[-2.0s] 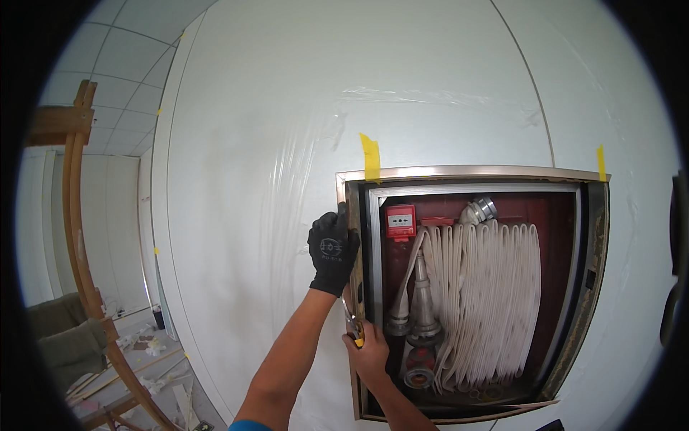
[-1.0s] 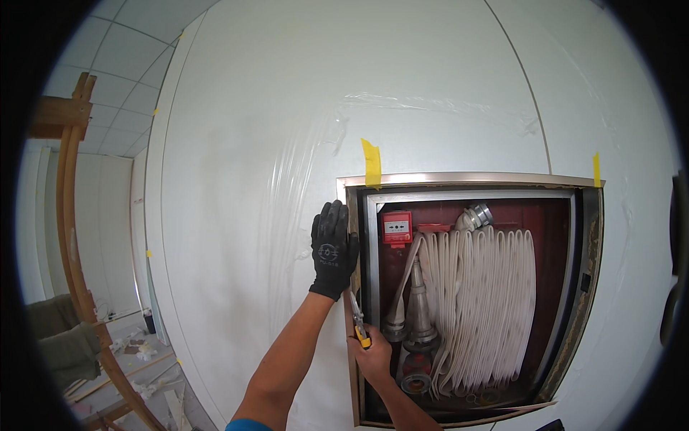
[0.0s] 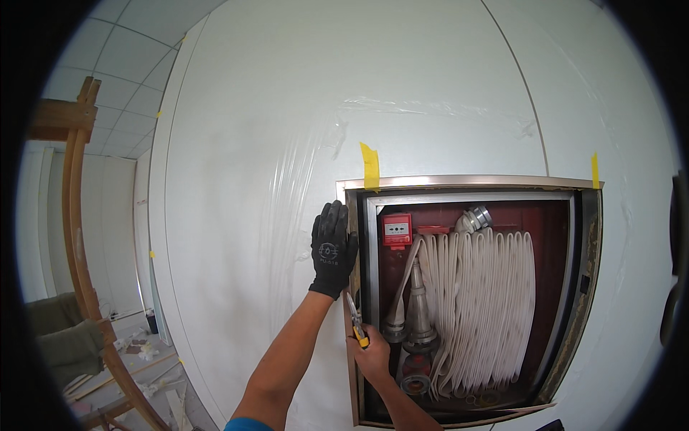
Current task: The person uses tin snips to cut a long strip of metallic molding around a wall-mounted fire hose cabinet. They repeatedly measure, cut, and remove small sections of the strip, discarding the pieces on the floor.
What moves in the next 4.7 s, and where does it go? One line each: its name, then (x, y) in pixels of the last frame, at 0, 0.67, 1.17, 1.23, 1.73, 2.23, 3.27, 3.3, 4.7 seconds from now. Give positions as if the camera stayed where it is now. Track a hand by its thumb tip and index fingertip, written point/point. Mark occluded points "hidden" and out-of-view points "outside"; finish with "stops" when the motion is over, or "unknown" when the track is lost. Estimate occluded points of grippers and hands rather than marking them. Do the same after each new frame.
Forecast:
yellow-handled tin snips: (357, 325) (357, 325) (358, 328) (357, 328) (355, 346) (362, 409) outside outside outside
metallic molding strip: (347, 306) (347, 308) (345, 310) (346, 312) (340, 314) (319, 339) (387, 422) (393, 424) outside
left hand: (352, 234)/(344, 206) (353, 236)/(343, 207) (353, 243)/(337, 213) (353, 245)/(335, 215) (345, 246)/(331, 226) (323, 285)/(325, 271) (386, 394)/(384, 382) (397, 407)/(395, 396) outside
right hand: (348, 338)/(360, 328) (347, 339)/(358, 329) (347, 342)/(357, 332) (346, 343)/(356, 333) (343, 362)/(353, 351) (344, 416)/(350, 405) outside outside outside/(425, 426)

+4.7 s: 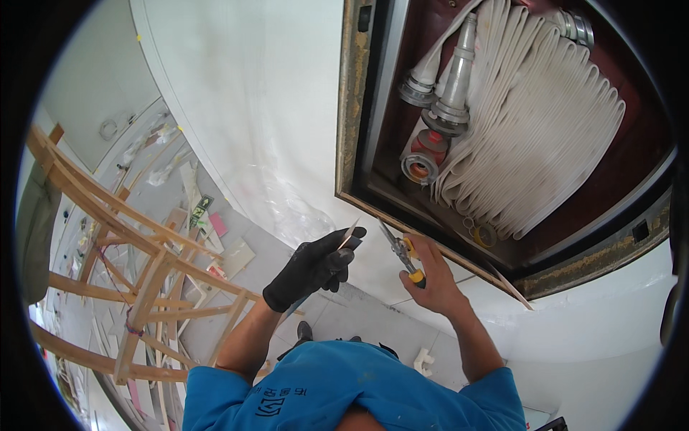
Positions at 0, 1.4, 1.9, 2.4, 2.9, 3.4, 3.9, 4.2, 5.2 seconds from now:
yellow-handled tin snips: (404, 253) (354, 257) (353, 258) (353, 259) (352, 260) (350, 259) (350, 259) (353, 260) (357, 267)
metallic molding strip: (325, 261) (289, 273) stops
left hand: (348, 250)/(358, 234) (307, 263)/(318, 246) (306, 266)/(316, 248) (306, 267)/(318, 249) (306, 266)/(317, 247) (303, 266)/(314, 246) (304, 266)/(315, 247) (306, 267)/(316, 248) (305, 281)/(312, 256)
right hand: (403, 278)/(406, 238) (375, 275)/(359, 242) (373, 278)/(357, 243) unknown

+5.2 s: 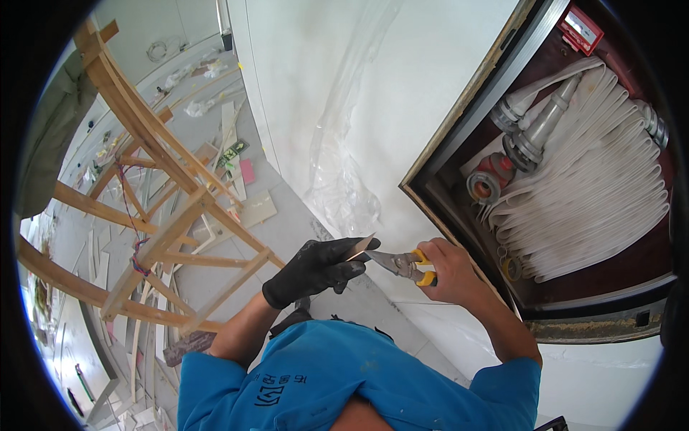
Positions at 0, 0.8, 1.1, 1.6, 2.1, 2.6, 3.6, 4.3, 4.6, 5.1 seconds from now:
yellow-handled tin snips: (407, 265) (426, 195) (385, 199) (387, 188) (407, 174) (417, 214) (467, 270) (443, 289) (431, 287) (437, 291)
metallic molding strip: (346, 260) (340, 239) (341, 245) (337, 243) (332, 227) (342, 236) (389, 271) (378, 78) (362, 55) (367, 40)
left hand: (362, 268)/(373, 243) (360, 246)/(349, 237) (357, 252)/(347, 243) (353, 247)/(344, 235) (347, 231)/(339, 222) (355, 247)/(354, 235) (395, 278)/(391, 282) outside unknown
right hand: (415, 283)/(417, 251) (394, 229)/(395, 209) (365, 235)/(370, 218) (360, 235)/(366, 213) (369, 209)/(377, 195) (393, 230)/(385, 226) (429, 303)/(423, 275) (422, 292)/(420, 296) (411, 293)/(408, 296) (418, 297)/(416, 300)

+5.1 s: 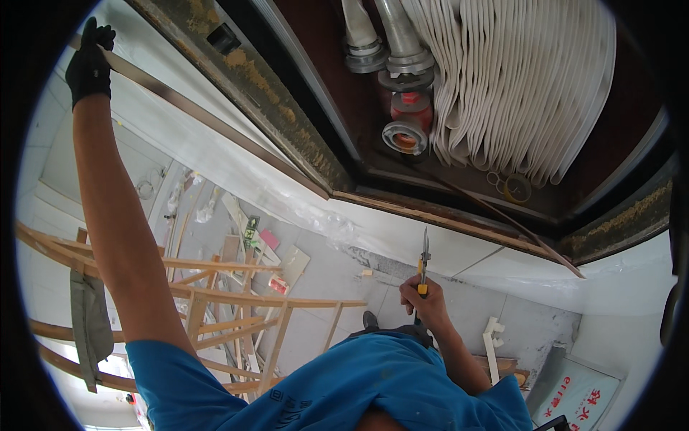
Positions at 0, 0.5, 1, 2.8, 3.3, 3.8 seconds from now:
yellow-handled tin snips: (423, 270) (432, 267) hidden (323, 217) (295, 170) (292, 162)
metallic molding strip: (210, 121) (213, 109) (208, 95) (239, 111) (229, 113) (226, 109)
right hand: (403, 287)/(404, 291) (412, 286)/(412, 291) (415, 247)/(403, 254) (307, 228)/(314, 216) (293, 182)/(295, 179) (292, 180)/(297, 171)

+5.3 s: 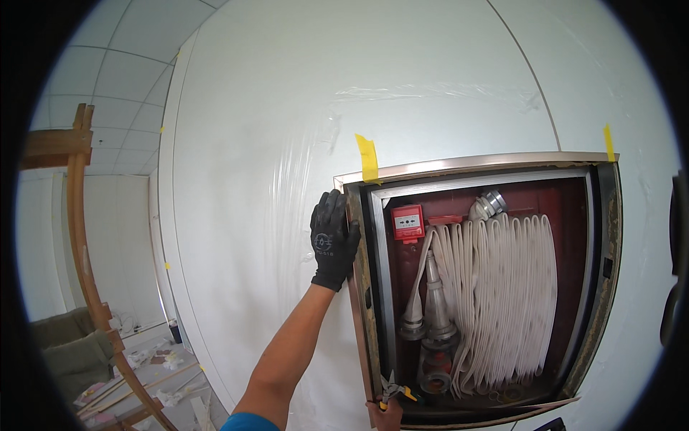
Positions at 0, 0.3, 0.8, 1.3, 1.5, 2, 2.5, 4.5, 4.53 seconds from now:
yellow-handled tin snips: (390, 390) (390, 390) (389, 392) (388, 404) (394, 423) outside outside (538, 410) (537, 409)
metallic molding strip: (356, 307) (357, 307) (356, 310) (348, 319) (352, 321) (286, 403) (178, 413) (471, 424) (470, 424)
left hand: (352, 222)/(341, 195) (353, 223)/(341, 195) (357, 228)/(340, 197) (350, 244)/(330, 224) (356, 287)/(353, 269) (271, 378)/(283, 361) outside/(213, 411) (411, 426)/outside (413, 425)/outside
right hand: (365, 405)/(377, 401) (364, 405)/(377, 401) (363, 407)/(376, 403) (361, 421)/(371, 417) outside outside outside (545, 417)/(539, 413) (546, 417)/(539, 412)

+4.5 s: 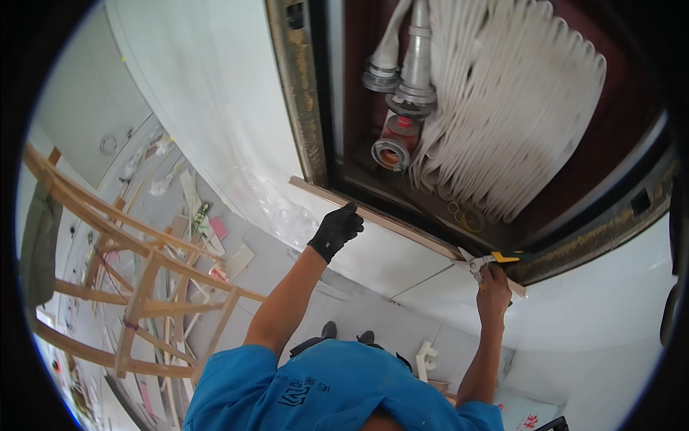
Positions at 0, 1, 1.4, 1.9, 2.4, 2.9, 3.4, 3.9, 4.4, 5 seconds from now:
yellow-handled tin snips: (481, 262) (452, 396) outside outside outside (425, 400) (430, 384) (469, 348) (345, 172) (307, 124)
metallic molding strip: (406, 231) (423, 327) (444, 333) (454, 332) (461, 334) stops
metallic molding strip: (468, 245) (468, 245) (468, 245) (468, 245) (468, 245) (468, 245) (466, 238) (589, 216) (254, 66) (238, 34)
left hand: (350, 202)/(349, 213) (416, 311)/(418, 308) (442, 323)/(441, 322) (451, 331)/(450, 328) (430, 338)/(435, 325) (426, 231)/(436, 213) (447, 235)/(456, 227) (517, 216)/(528, 194) (267, 11)/outside outside
right hand: (485, 280)/(482, 267) (441, 388)/(442, 386) (374, 428)/(370, 428) outside (368, 424)/(366, 423) (418, 396)/(417, 395) (413, 378)/(411, 376) (447, 349)/(450, 345) (314, 202)/(335, 177) (288, 135)/(306, 131)

